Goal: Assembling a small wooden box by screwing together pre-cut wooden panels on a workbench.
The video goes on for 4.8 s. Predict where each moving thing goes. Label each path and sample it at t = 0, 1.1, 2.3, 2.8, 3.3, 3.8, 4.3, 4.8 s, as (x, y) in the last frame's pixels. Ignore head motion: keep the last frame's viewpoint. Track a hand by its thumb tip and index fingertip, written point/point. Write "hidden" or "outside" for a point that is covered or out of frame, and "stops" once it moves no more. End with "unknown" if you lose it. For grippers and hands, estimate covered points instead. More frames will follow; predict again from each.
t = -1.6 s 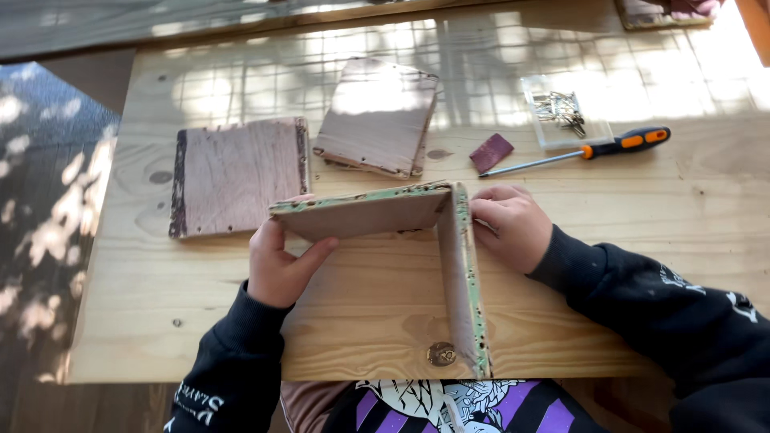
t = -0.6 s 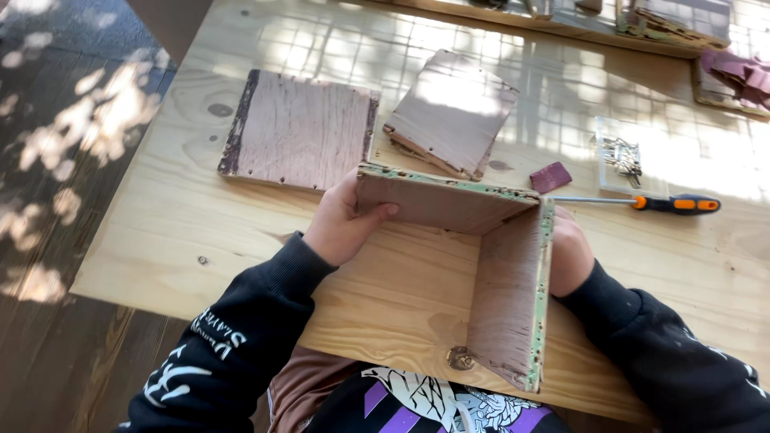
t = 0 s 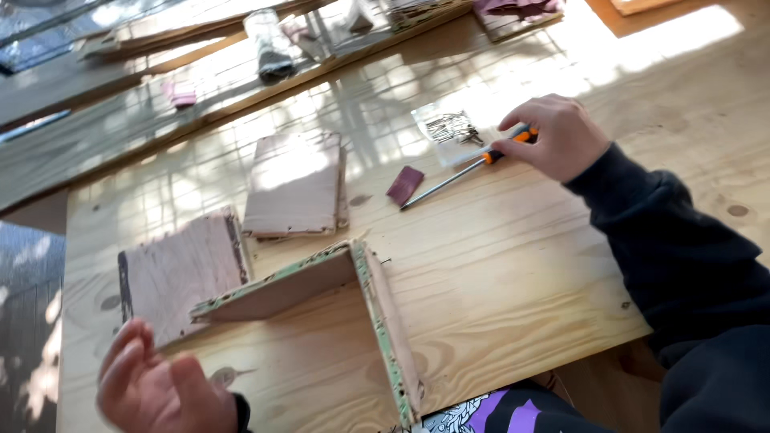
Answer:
L-shaped joined plywood panels: (356, 289) (385, 301) (385, 306) (382, 312) (383, 312) (383, 317) stops
black and orange screwdriver: (487, 158) (505, 215) (500, 218) (495, 222) (501, 223) stops
left hand: (188, 343)/(134, 339) (402, 253)/(378, 239) (400, 251)/(379, 241) (394, 254)/(371, 245) (391, 255)/(363, 256) (390, 255)/(353, 264) (387, 257)/(356, 262) unknown
right hand: (497, 140)/(502, 126) (545, 196)/(525, 192) (541, 194)/(523, 195) (557, 192)/(546, 170) (553, 179)/(550, 199) (566, 165)/(557, 198) (566, 178)/(555, 185) (567, 183)/(555, 180)

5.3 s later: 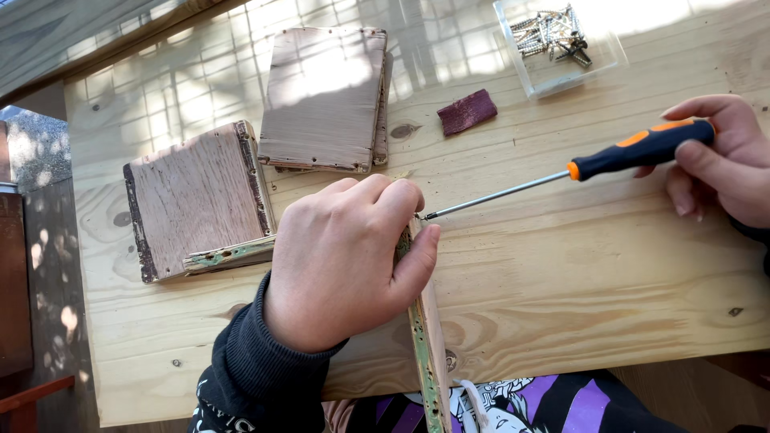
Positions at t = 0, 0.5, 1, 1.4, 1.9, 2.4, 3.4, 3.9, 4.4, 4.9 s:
L-shaped joined plywood panels: (420, 298) (423, 295) (424, 297) (423, 296) (424, 296) (428, 293) (419, 300) (379, 276) (402, 260) (398, 255)
left hand: (434, 230)/(398, 228) (433, 230)/(405, 222) (431, 229)/(406, 223) (429, 229)/(406, 223) (430, 229)/(408, 223) (430, 228)/(410, 219) (431, 230)/(403, 222) (353, 247)/(353, 201) (334, 223)/(348, 221) (341, 224)/(343, 218)
right hand: (683, 145)/(673, 122) (681, 145)/(664, 130) (679, 135)/(655, 128) (674, 143)/(658, 127) (667, 147)/(653, 133) (659, 162)/(653, 136) (668, 168)/(650, 141) (692, 141)/(675, 116) (692, 129)/(665, 152) (680, 141)/(668, 138)

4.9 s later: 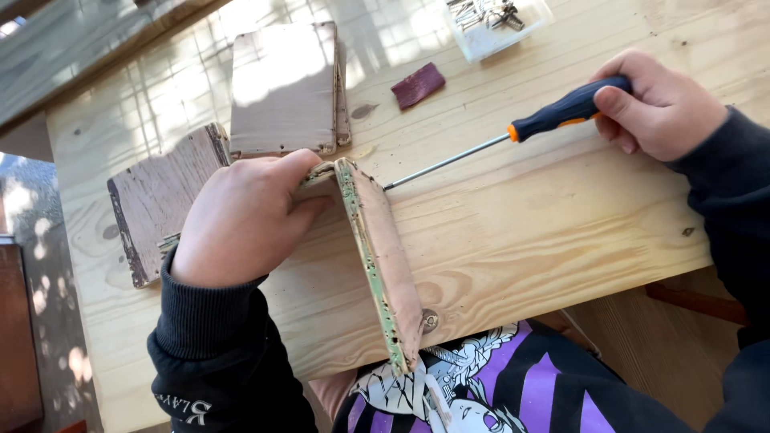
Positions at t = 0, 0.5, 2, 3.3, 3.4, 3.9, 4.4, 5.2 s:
black and orange screwdriver: (514, 132) (543, 112) (510, 100) (510, 100) (510, 100) (510, 100) (565, 90) (550, 139)
left hand: (302, 200)/(304, 194) (309, 201)/(298, 202) (319, 207)/(291, 202) (317, 202)/(288, 199) (316, 203)/(291, 199) (315, 207)/(288, 201) (320, 205)/(293, 206) (320, 205)/(295, 204)
right hand: (602, 91)/(594, 91) (627, 68)/(606, 63) (464, 27)/(474, 26) (387, 188)/(398, 183) (382, 186)/(398, 178) (462, 139)/(459, 95) (619, 101)/(617, 74) (606, 136)/(603, 120)

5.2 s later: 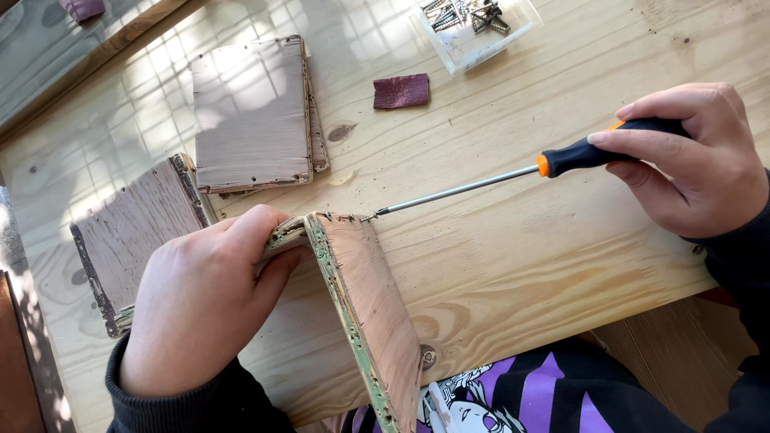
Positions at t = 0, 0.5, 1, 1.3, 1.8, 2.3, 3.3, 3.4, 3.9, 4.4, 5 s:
black and orange screwdriver: (544, 165) (538, 169) (522, 155) (514, 145) (553, 129) (545, 134) (524, 147) stops
left hand: (294, 251)/(265, 254) (295, 253)/(263, 253) (291, 253)/(262, 246) (288, 255)/(262, 244) (263, 252)/(268, 249) (254, 259)/(268, 252) (290, 252)/(255, 254) stops
right hand: (606, 153)/(601, 138) (605, 159)/(595, 141) (594, 136)/(592, 98) (609, 99)/(601, 72) (631, 94)/(634, 102) unknown

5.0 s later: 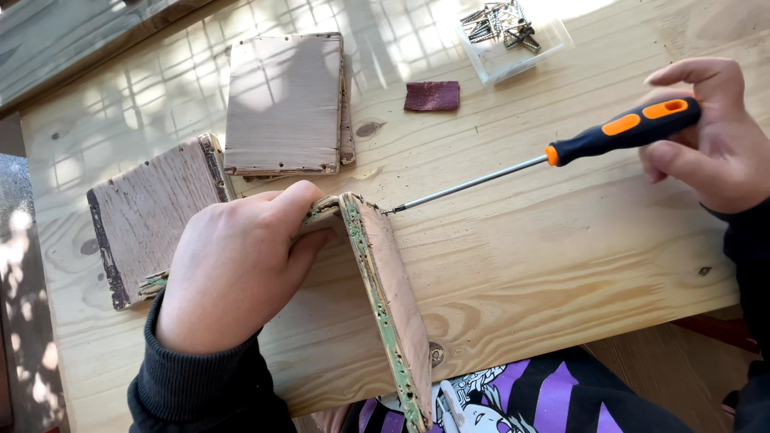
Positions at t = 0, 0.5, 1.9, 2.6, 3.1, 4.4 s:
black and orange screwdriver: (552, 155) (553, 156) (553, 158) (544, 162) (540, 161) (544, 172)
right hand: (649, 138)/(662, 105) (660, 131)/(670, 84) (611, 153)/(627, 114) (571, 176)/(592, 140) (571, 170)/(579, 134) (560, 186)/(577, 150)

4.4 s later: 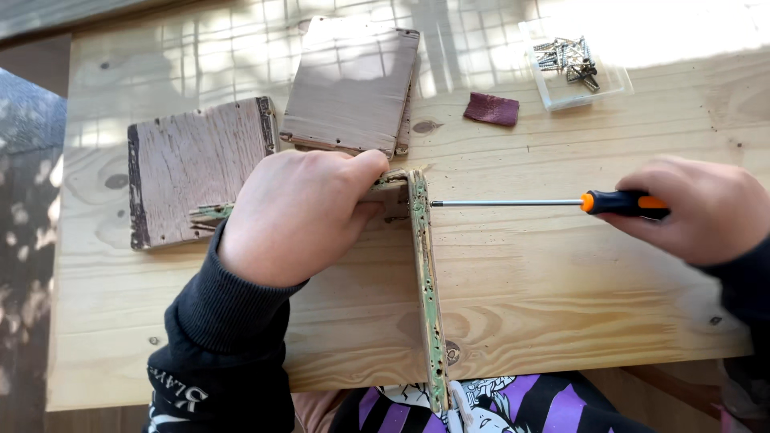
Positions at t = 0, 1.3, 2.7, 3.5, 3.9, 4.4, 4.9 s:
L-shaped joined plywood panels: (419, 237) (407, 240) (419, 251) (419, 249) (416, 246) (414, 247) (409, 250)
black and orange screwdriver: (587, 202) (589, 199) (585, 227) (585, 211) (579, 216) (558, 214) (565, 208)
left hand: (370, 202)/(354, 190) (341, 191)/(356, 191) (412, 219)/(398, 229) (398, 219)/(392, 226) (413, 218)/(399, 227) (408, 220)/(400, 223) (395, 218)/(369, 227)
right hand: (600, 217)/(623, 188) (602, 215)/(599, 197) (587, 227)/(597, 226) (589, 229)/(592, 232) (571, 226)/(584, 204) (563, 231)/(572, 212) (548, 223)/(577, 231)

